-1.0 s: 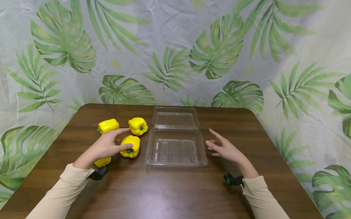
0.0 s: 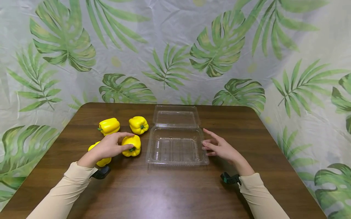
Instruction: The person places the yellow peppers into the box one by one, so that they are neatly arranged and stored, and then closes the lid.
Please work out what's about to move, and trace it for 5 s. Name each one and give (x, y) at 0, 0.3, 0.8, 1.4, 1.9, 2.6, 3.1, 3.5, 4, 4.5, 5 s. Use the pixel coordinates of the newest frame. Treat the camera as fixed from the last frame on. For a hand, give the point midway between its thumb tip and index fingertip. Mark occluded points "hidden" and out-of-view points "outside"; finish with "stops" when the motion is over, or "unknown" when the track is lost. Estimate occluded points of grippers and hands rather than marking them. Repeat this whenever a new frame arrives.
yellow bell pepper: (131, 146) (133, 146) (134, 147) (133, 147) (134, 146) (134, 143) (136, 134) (140, 130) (146, 128) (158, 129) (164, 132)
left hand: (137, 141) (137, 141) (136, 144) (139, 145) (139, 144) (140, 142) (141, 134) (145, 129) (152, 127) (164, 127) (171, 131)

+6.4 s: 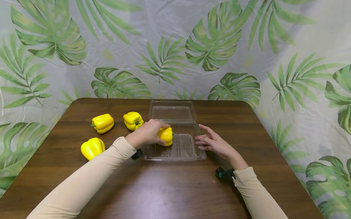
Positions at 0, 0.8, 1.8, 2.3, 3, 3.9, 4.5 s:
left hand: (171, 135) (167, 135) (164, 127) (158, 118) (147, 111) (141, 111) (138, 114)

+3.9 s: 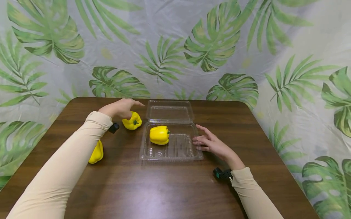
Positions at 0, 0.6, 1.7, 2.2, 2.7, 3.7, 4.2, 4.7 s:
yellow bell pepper: (132, 121) (132, 121) (131, 121) (131, 123) (129, 123) (130, 122) (132, 119) (139, 113)
left hand: (139, 110) (137, 113) (136, 117) (135, 119) (134, 120) (134, 119) (136, 117) (140, 111)

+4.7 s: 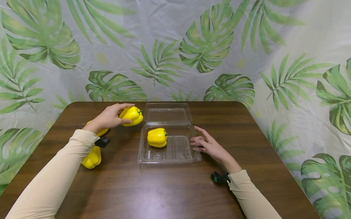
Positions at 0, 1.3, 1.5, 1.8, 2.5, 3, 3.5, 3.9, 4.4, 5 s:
yellow bell pepper: (132, 116) (159, 117) (163, 118) (169, 120) (177, 126) (178, 129) (178, 133) (178, 134) stops
left hand: (137, 113) (165, 114) (168, 116) (174, 117) (183, 124) (183, 127) (184, 130) (183, 132) (183, 133) (184, 135)

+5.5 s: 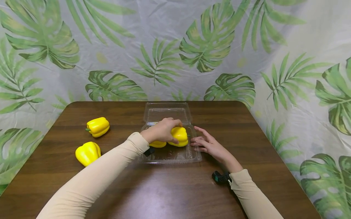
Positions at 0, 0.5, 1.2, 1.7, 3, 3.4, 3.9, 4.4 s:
left hand: (183, 135) (175, 127) (138, 115) (112, 121) (89, 145) (91, 146) stops

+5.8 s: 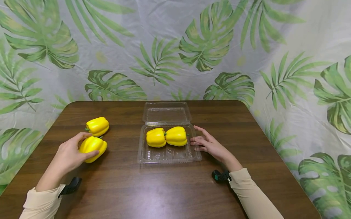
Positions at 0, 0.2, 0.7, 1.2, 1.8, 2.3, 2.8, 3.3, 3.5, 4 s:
yellow bell pepper: (93, 149) (96, 146) (107, 139) (123, 135) (144, 134) (163, 138) (174, 143) (179, 147) (180, 147) (182, 149)
left hand: (99, 143) (102, 140) (113, 134) (130, 132) (152, 132) (169, 136) (179, 141) (184, 146) (185, 146) (187, 147)

